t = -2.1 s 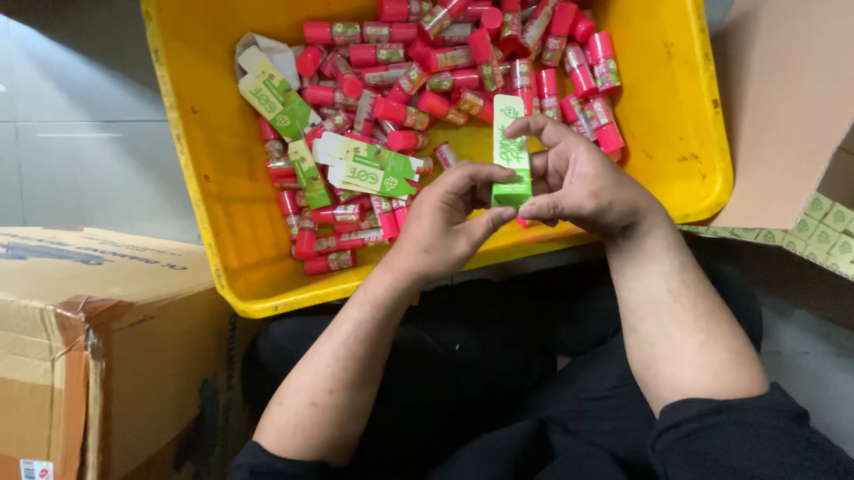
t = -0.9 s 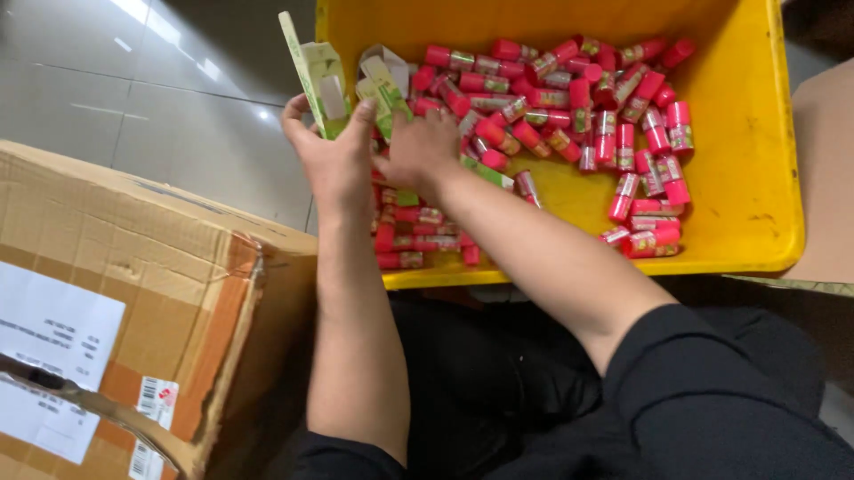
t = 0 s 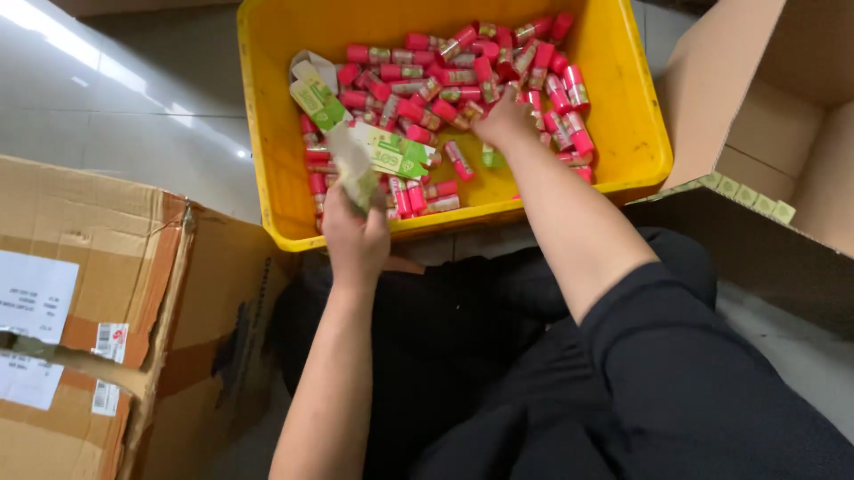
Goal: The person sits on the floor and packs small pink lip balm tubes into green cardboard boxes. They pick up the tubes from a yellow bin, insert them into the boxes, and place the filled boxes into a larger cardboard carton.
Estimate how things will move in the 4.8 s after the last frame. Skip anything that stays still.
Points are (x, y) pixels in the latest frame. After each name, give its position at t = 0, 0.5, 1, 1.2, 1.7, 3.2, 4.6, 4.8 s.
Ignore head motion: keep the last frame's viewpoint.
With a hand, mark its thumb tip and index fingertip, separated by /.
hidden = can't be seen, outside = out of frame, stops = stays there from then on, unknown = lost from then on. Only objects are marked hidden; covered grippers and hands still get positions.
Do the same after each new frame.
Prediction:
small green cardboard box: (354, 171) (380, 160) (391, 162) (382, 160) (385, 166) (364, 235) (424, 62) (420, 58)
small green cardboard box: (488, 147) (521, 106) (490, 157) (500, 158) (482, 157) (512, 146) (445, 30) (440, 27)
left hand: (381, 197)/(358, 177) (401, 185)/(374, 168) (396, 193)/(373, 175) (391, 192)/(370, 183) (395, 193)/(372, 182) (394, 243)/(388, 218) (456, 75)/(428, 49) (454, 73)/(424, 46)
right hand: (475, 115)/(508, 93) (504, 123)/(533, 77) (475, 169)/(485, 136) (494, 169)/(496, 141) (494, 179)/(489, 164) (504, 173)/(506, 138) (499, 133)/(521, 124) (519, 109)/(529, 98)

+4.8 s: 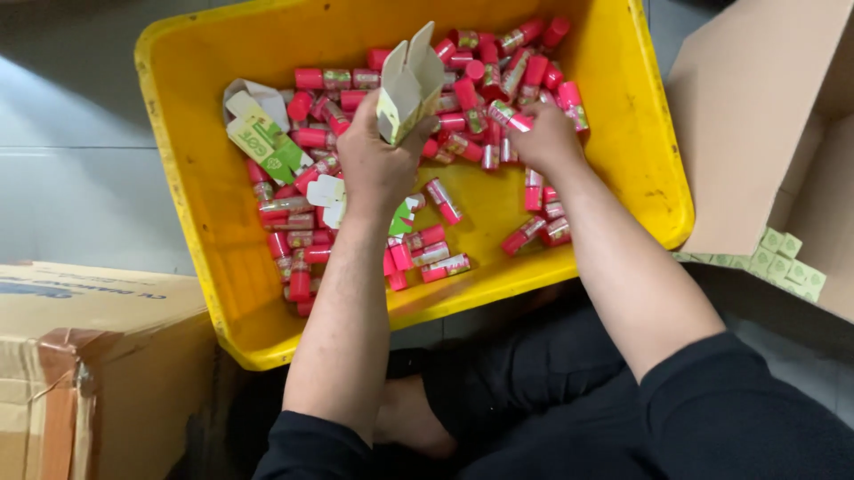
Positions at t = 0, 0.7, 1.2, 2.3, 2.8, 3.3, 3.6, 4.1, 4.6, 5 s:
small green cardboard box: (398, 104) (426, 126) (425, 126) (427, 120) (441, 126) (465, 152) (474, 160) (471, 153) (465, 213) (414, 244)
small green cardboard box: (424, 83) (453, 106) (452, 104) (455, 93) (470, 103) (492, 130) (498, 140) (502, 139) (513, 220) (466, 252)
pink lip balm tube: (512, 119) (530, 99) (521, 89) (460, 96) (473, 105) (486, 120) (493, 128) (504, 141) hidden hidden
pink lip balm tube: (443, 201) (443, 201) (443, 201) (443, 201) (560, 127) (550, 141) (541, 145) (489, 147) (475, 217) (422, 262)
left hand: (440, 122)/(401, 89) (439, 148)/(429, 108) (434, 152)/(427, 111) (458, 136)/(432, 100) (467, 148)/(446, 108) (470, 178)/(474, 136) (478, 184)/(484, 145) (489, 179)/(479, 140) (506, 251)/(482, 212) (462, 261)/(436, 231)
right hand: (511, 133)/(521, 117) (554, 122)/(561, 120) (548, 91)/(541, 74) (439, 192)/(457, 176) (538, 147)/(559, 120) (531, 163)/(558, 127) (521, 170)/(535, 122) (541, 136)/(542, 125) (511, 223)/(488, 201) (480, 270)/(453, 230)

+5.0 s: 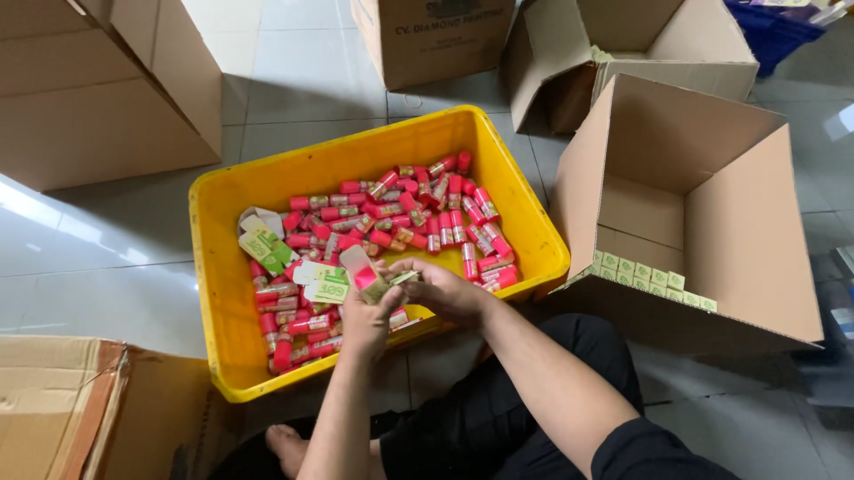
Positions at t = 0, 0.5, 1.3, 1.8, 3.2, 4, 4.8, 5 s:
small green cardboard box: (367, 280) (378, 264) (370, 263) (363, 266) (365, 265) (395, 258) (399, 263) (402, 258)
small green cardboard box: (400, 279) (410, 264) (408, 261) (406, 250) (404, 249) (422, 255) (425, 252) (431, 248)
pink lip balm tube: (364, 277) (375, 256) (369, 252) (361, 251) (363, 248) (395, 246) hidden hidden
left hand: (400, 287)/(383, 272) (408, 273)/(392, 263) (393, 266)/(387, 264) (391, 260)/(382, 264) (393, 262)/(381, 262) (408, 277)/(402, 258) (385, 253)/(383, 253) (391, 254)/(383, 250)
right hand: (407, 285)/(393, 268) (409, 271)/(400, 254) (402, 259)/(395, 241) (403, 258)/(389, 241) (405, 246)/(403, 239) (402, 248)/(394, 246) (399, 268)/(402, 249) (405, 258)/(411, 243)

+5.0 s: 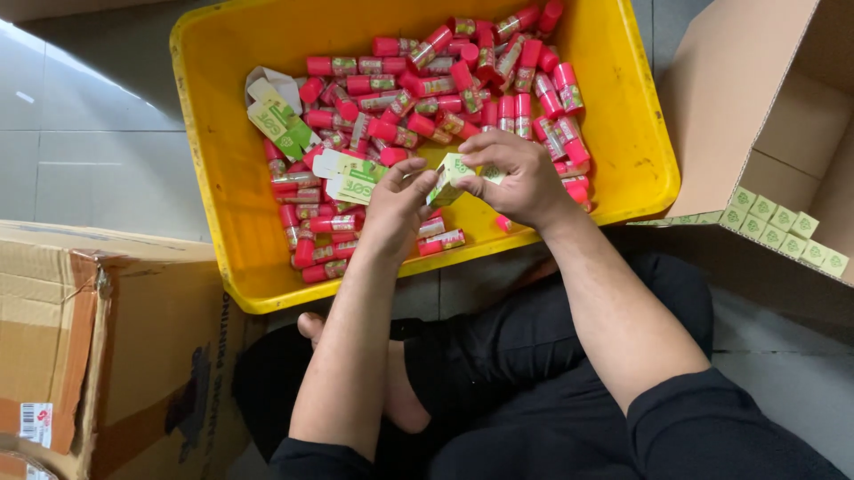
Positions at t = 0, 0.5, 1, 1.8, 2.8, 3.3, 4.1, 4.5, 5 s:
small green cardboard box: (448, 180) (449, 177) (449, 179) (462, 181) (465, 219) outside (817, 213) hidden hidden
small green cardboard box: (491, 173) hidden hidden (493, 168) (786, 148) outside hidden hidden hidden
left hand: (434, 172)/(424, 162) (454, 192)/(438, 164) (456, 196)/(437, 167) (468, 208)/(449, 173) (469, 228)/(469, 180) (457, 212)/(451, 189) (452, 209)/(446, 195) (452, 211)/(446, 194) (446, 211)/(440, 195)
right hand: (453, 185)/(463, 163) (460, 170)/(458, 166) (469, 170)/(465, 169) (496, 188)/(477, 138) (488, 228)/(460, 201) outside (849, 225)/(811, 193) (828, 233)/(806, 204) (823, 217)/(797, 198)

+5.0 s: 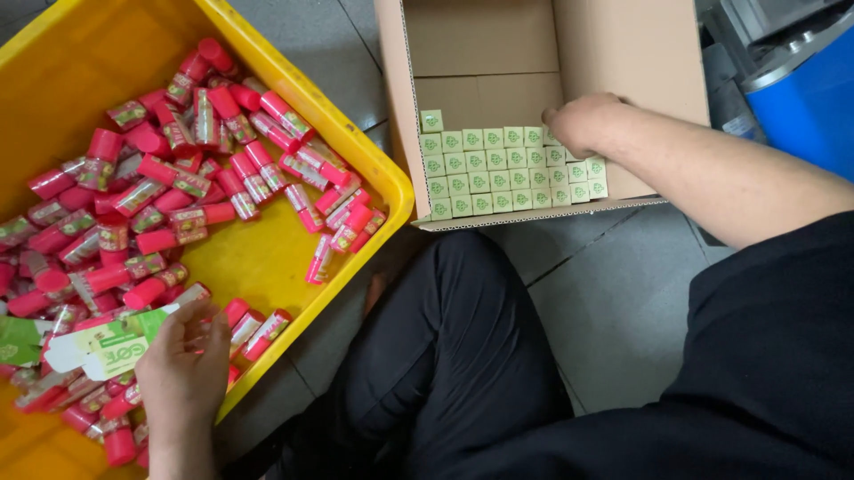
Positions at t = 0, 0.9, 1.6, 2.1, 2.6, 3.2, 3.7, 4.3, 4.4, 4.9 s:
left hand: (219, 324)/(205, 307) (231, 309)/(214, 288) (228, 314)/(213, 296) (230, 312)/(214, 296) (230, 316)/(215, 302) (232, 317)/(218, 304) (223, 320)/(209, 308) (214, 325)/(202, 313) stops
right hand: (585, 134)/(562, 120) (594, 122)/(580, 126) (602, 132)/(599, 137) (603, 133)/(572, 122) (594, 140)/(566, 124) (595, 130)/(583, 109) (594, 129)/(584, 104) (590, 130)/(581, 102) (595, 131)/(585, 105) (583, 156)/(557, 114)

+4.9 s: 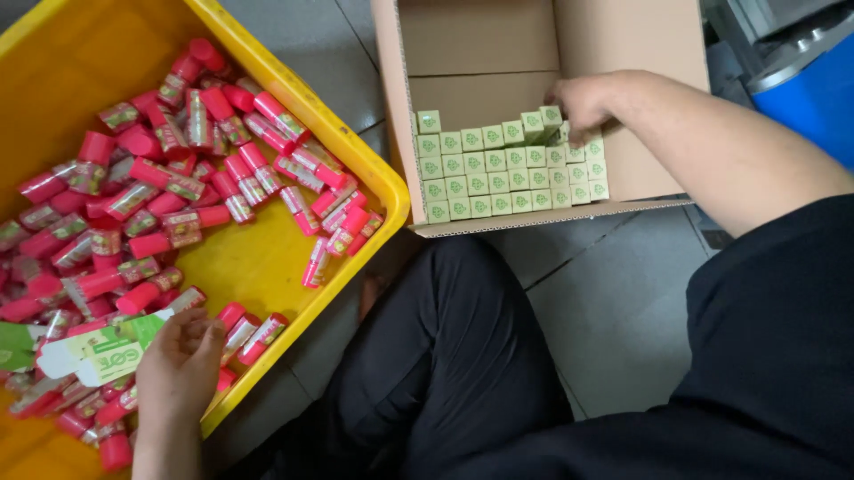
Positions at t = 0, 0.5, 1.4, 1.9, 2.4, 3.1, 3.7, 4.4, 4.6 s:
flat green cardboard box: (104, 349) (104, 349) (104, 349) (104, 349) (104, 349) (104, 349) (132, 355) (127, 312) (170, 304)
left hand: (215, 330)/(205, 316) (229, 323)/(219, 311) (245, 310)/(229, 296) (185, 336)/(168, 319) outside outside outside outside outside
right hand: (581, 153)/(554, 109) (542, 103)/(552, 128) (514, 107)/(519, 104) (480, 207)/(471, 192) (323, 440)/(338, 433) (345, 424)/(346, 420) (164, 368)/(126, 328) (144, 358)/(133, 283) (166, 324)/(171, 283)

